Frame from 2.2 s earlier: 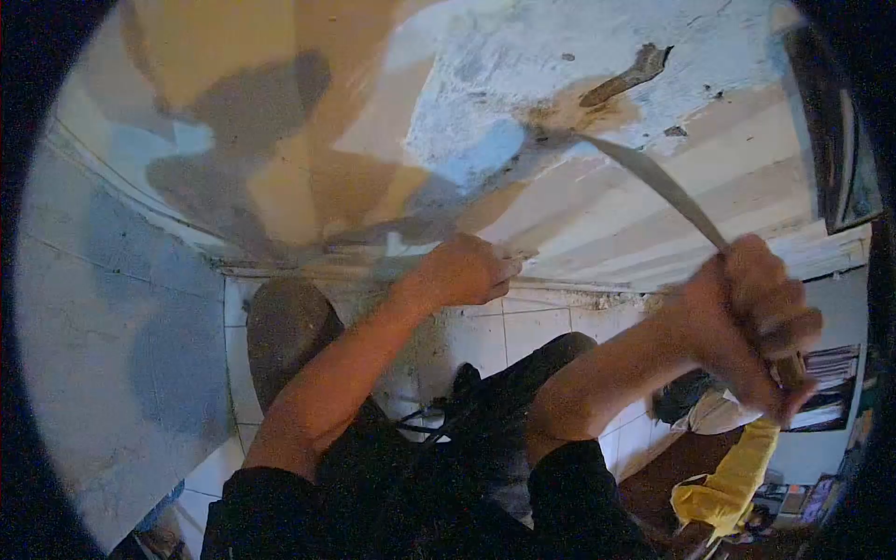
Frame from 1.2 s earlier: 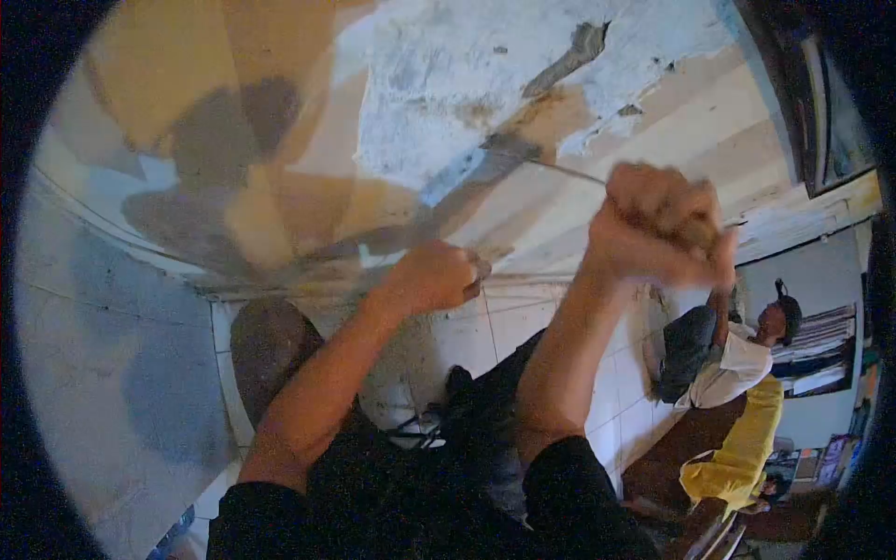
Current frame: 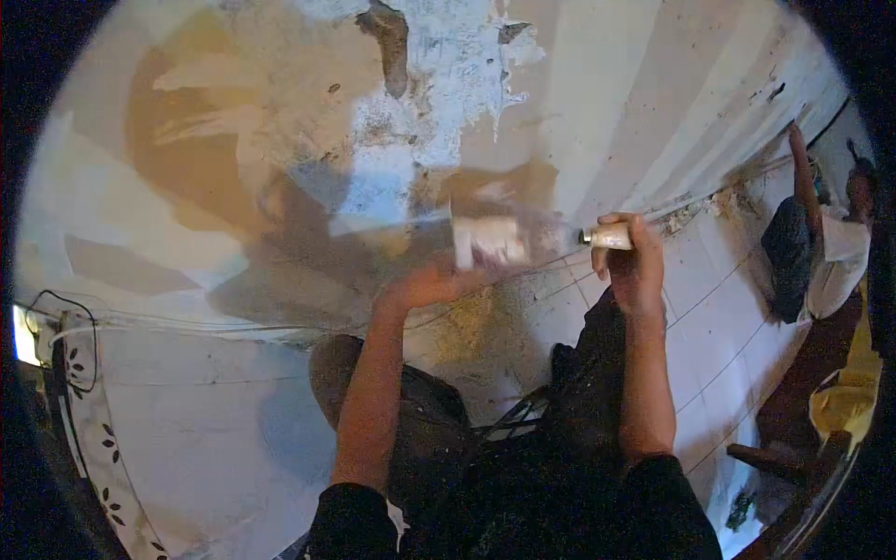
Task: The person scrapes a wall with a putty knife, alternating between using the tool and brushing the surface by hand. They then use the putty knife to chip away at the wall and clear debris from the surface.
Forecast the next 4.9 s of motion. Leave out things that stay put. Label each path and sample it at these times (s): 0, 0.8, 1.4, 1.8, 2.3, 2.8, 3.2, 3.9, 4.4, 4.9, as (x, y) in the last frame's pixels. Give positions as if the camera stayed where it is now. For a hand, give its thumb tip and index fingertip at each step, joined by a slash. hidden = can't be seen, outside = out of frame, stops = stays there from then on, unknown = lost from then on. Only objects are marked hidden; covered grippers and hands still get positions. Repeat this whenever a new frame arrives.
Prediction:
putty knife with wooden handle: (529, 238) (439, 238) (431, 205) (444, 232) (449, 227) (450, 223) (450, 213) (451, 227) (449, 230) (452, 223)
left hand: (487, 286)/(486, 270) (425, 203)/(470, 205) (403, 170)/(455, 176) (422, 199)/(465, 210) (429, 191)/(467, 205) (431, 187)/(470, 198) (431, 185)/(465, 197) (427, 190)/(467, 200) (427, 204)/(462, 213) (430, 189)/(470, 203)
right hand: (635, 218)/(606, 221) (460, 268)/(461, 300) (457, 247)/(462, 276) (464, 270)/(466, 299) (466, 263)/(468, 285) (464, 269)/(469, 295) (466, 260)/(468, 285) (469, 266)/(474, 294) (466, 274)/(472, 304) (468, 262)/(473, 293)

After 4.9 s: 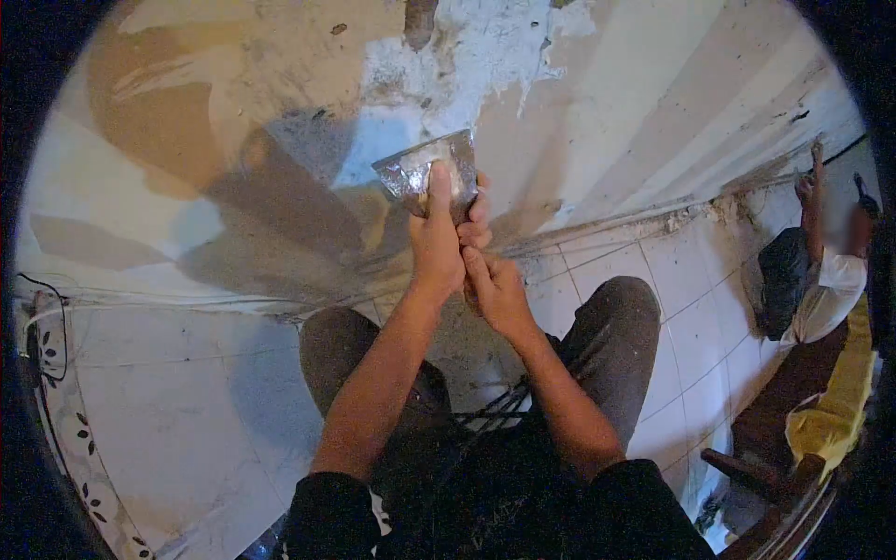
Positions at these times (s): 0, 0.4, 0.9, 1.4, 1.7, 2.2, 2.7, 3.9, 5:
putty knife with wooden handle: (456, 203) (454, 190) (457, 200) (461, 209) (444, 201) (539, 196) (529, 266) (507, 113) (521, 139)
left hand: (438, 163)/(480, 183) (430, 150)/(476, 167) (435, 160)/(478, 177) (433, 166)/(470, 182) (425, 166)/(475, 182) (411, 184)/(437, 168) (528, 273)/(530, 236) outside/(350, 109) (463, 139)/(360, 224)
right hand: (469, 247)/(471, 281) (467, 255)/(471, 291) (467, 243)/(469, 276) (470, 246)/(468, 272) (467, 250)/(470, 285) (642, 218)/(623, 223) (568, 279)/(566, 250) (628, 229)/(590, 229) (626, 236)/(592, 237)

